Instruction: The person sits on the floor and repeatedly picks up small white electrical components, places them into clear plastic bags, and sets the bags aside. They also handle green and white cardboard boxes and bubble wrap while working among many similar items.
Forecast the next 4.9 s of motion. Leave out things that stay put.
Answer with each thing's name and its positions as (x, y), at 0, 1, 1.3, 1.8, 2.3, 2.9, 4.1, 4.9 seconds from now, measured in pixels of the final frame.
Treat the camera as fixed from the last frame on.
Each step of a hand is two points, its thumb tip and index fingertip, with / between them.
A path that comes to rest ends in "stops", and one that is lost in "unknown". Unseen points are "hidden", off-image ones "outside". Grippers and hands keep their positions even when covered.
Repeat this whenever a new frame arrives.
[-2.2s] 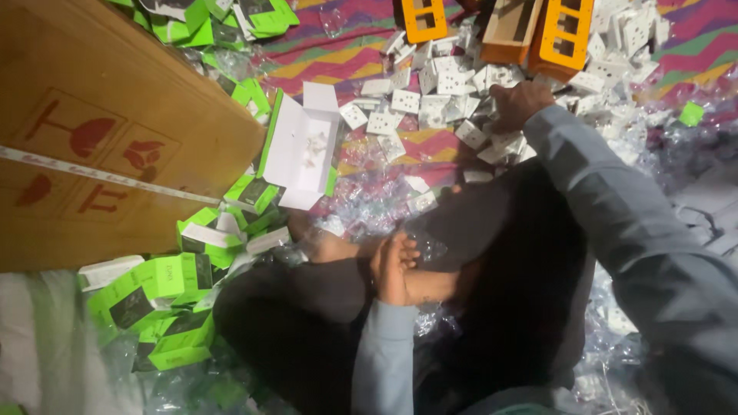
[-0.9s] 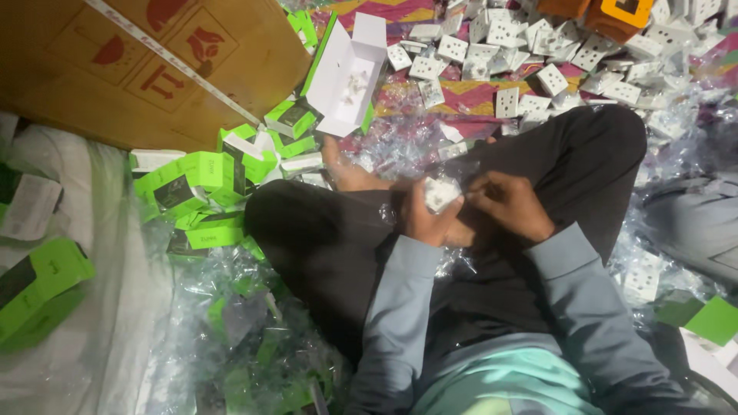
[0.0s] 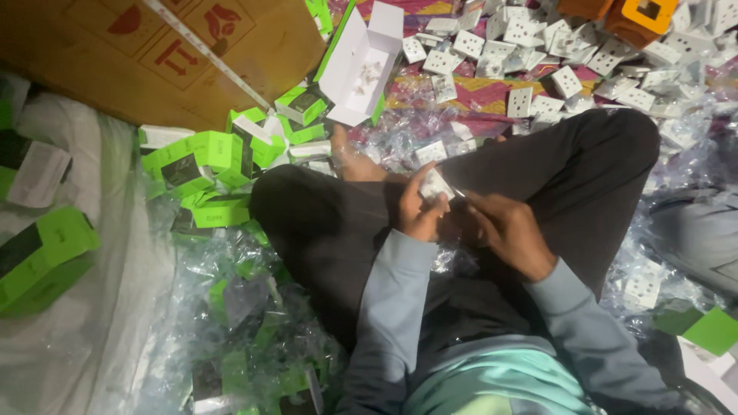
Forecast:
white socket module: (436, 188) (427, 202) (427, 213) (423, 213) (413, 212) (430, 198) (425, 206) (426, 207)
left hand: (447, 196)/(435, 166) (432, 205)/(423, 193) (423, 197)/(423, 195) (414, 192)/(422, 194) (391, 194)/(410, 199) (437, 204)/(428, 193) (438, 207)/(435, 202) (425, 201)/(424, 183)
right hand: (474, 214)/(467, 195) (447, 226)/(446, 218) (438, 224)/(438, 226) (431, 221)/(431, 224) (427, 216)/(427, 215) (445, 206)/(447, 204) (444, 199)/(442, 200) (441, 216)/(441, 216)

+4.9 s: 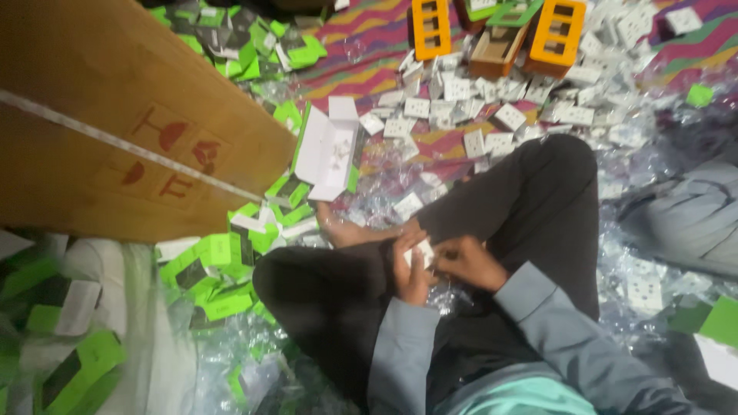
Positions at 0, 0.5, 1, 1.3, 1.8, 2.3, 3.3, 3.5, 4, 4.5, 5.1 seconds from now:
white socket module: (420, 255) (415, 255) (428, 242) (427, 247) (425, 247) (428, 251) (433, 248) (438, 254) (425, 250) (444, 258) (426, 248)
left hand: (417, 250)/(413, 233) (419, 251)/(415, 248) (424, 251)/(413, 234) (431, 260)/(419, 243) (424, 256)/(418, 243) (428, 259)/(424, 250) (430, 261)/(426, 246) (426, 260)/(424, 246) (415, 253)/(417, 253) (432, 258)/(433, 240) (423, 249)/(426, 240)
right hand: (435, 260)/(435, 260) (436, 258)/(429, 253) (437, 249)/(437, 241) (439, 255)/(439, 247) (437, 260)/(431, 247) (427, 264)/(426, 238) (440, 250)/(434, 243) (441, 243)/(431, 251) (429, 256)/(427, 250) (440, 246)/(431, 257) (440, 247)/(438, 243)

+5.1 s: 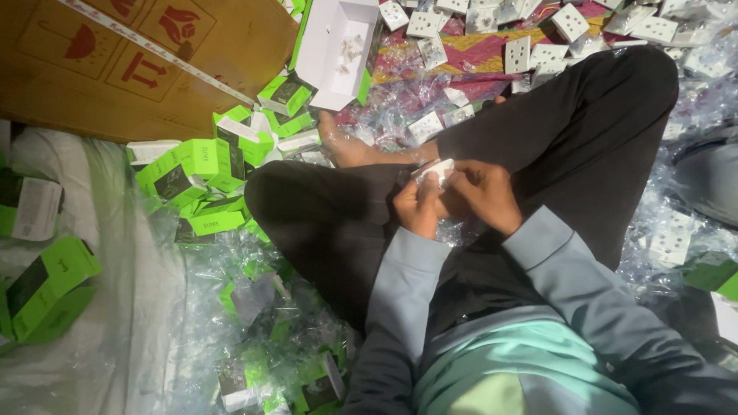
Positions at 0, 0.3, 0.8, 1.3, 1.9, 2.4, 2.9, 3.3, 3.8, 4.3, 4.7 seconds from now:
white socket module: (438, 174) (447, 173) (437, 182) (432, 189) (449, 202) (430, 181) (444, 195) hidden hidden hidden hidden
small amber-handled screwdriver: hidden hidden hidden hidden hidden hidden hidden hidden hidden (730, 61) (607, 128)
left hand: (435, 175)/(438, 165) (437, 181)/(446, 165) (442, 183)/(438, 163) (414, 176)/(425, 167) (448, 180)/(452, 177) (436, 173)/(431, 161) (412, 173)/(425, 150) (433, 177)/(419, 163) (440, 177)/(433, 162) (442, 171)/(428, 152) (407, 160)/(418, 156)
right hand: (455, 174)/(451, 170) (456, 178)/(449, 166) (442, 206)/(425, 169) (468, 175)/(456, 165) (456, 186)/(458, 176) (477, 103)/(502, 78) (449, 217)/(435, 183) outside (731, 21)/(705, 26) (692, 41)/(684, 50) (487, 171)/(474, 151)

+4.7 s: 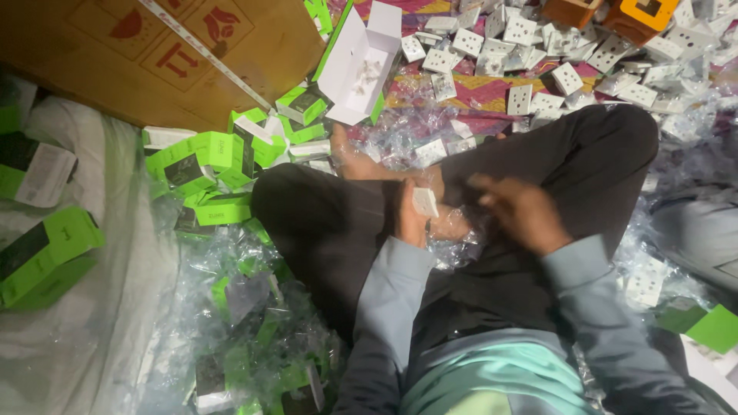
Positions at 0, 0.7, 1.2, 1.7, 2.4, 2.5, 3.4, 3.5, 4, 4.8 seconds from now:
white socket module: (426, 202) (397, 198) (417, 208) (404, 191) (402, 194) (402, 195) (393, 214) (387, 216) (410, 211) (423, 208)
small amber-handled screwdriver: (594, 174) (453, 234) hidden hidden hidden hidden hidden hidden hidden hidden
left hand: (408, 182)/(419, 180) (377, 182)/(391, 185) (415, 191)/(413, 186) (391, 188)/(400, 174) (396, 182)/(395, 174) (392, 185)/(394, 174) (394, 180)/(402, 173) (394, 181)/(402, 174) (399, 197)/(413, 187) (418, 206)/(419, 185)
right hand: (484, 201)/(474, 180) (457, 247)/(448, 231) (431, 210)/(430, 211) (423, 188)/(420, 188) (414, 184)/(415, 187) (416, 183)/(416, 186) (432, 172)/(430, 175) (433, 171)/(432, 174) (445, 183)/(439, 197) (501, 196)/(502, 186)

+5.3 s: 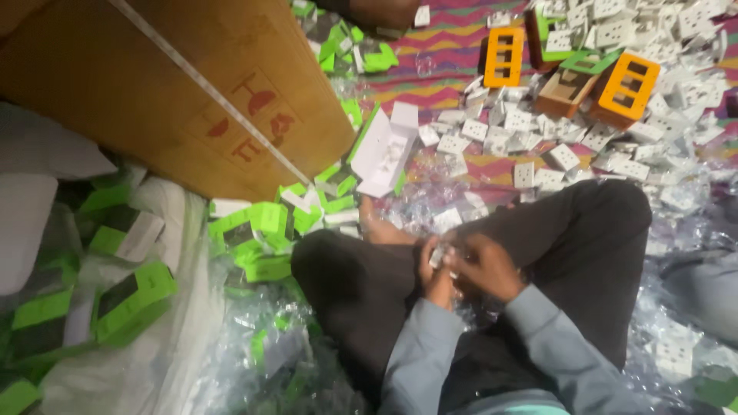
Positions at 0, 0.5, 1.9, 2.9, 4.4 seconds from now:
white socket module: (438, 257) (455, 260) (459, 269) (450, 256) (546, 256)
left hand: (450, 253)/(438, 237) (463, 261)/(457, 240) (463, 276)/(463, 256) (442, 259)/(442, 251) (409, 250)/(408, 260)
right hand: (448, 253)/(452, 241) (473, 229)/(466, 233) (458, 239)/(455, 251) (453, 261)/(445, 245) (567, 239)/(540, 237)

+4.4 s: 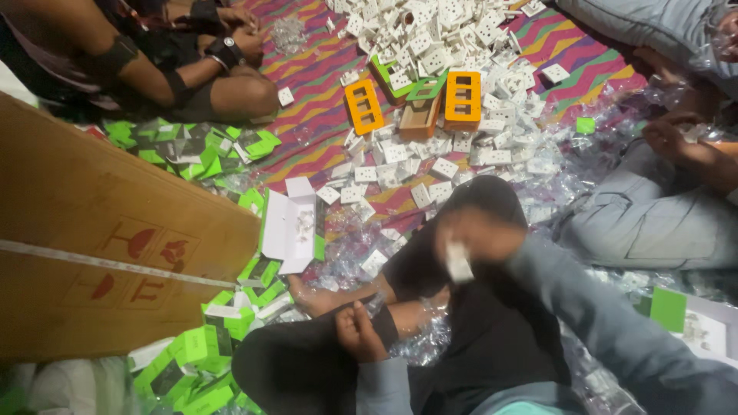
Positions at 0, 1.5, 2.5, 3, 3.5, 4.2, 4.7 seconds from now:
white socket module: (374, 263) (373, 263) (359, 299) (379, 306) (366, 310) (385, 315) (387, 316)
small amber-handled screwdriver: hidden hidden (386, 272) (385, 299) (397, 300) (394, 297) (400, 299)
left hand: (355, 305)/(359, 314) (367, 286)/(353, 275) (345, 291)/(364, 285) (360, 289)/(368, 288) (343, 296)/(356, 299) (372, 297)/(381, 294) (375, 299)/(381, 301)
right hand: (467, 241)/(448, 248) (374, 273)/(368, 251) (395, 278)/(392, 264) (393, 305)/(380, 297) (409, 305)/(399, 298) (393, 314)/(393, 310) (394, 313)/(391, 309)

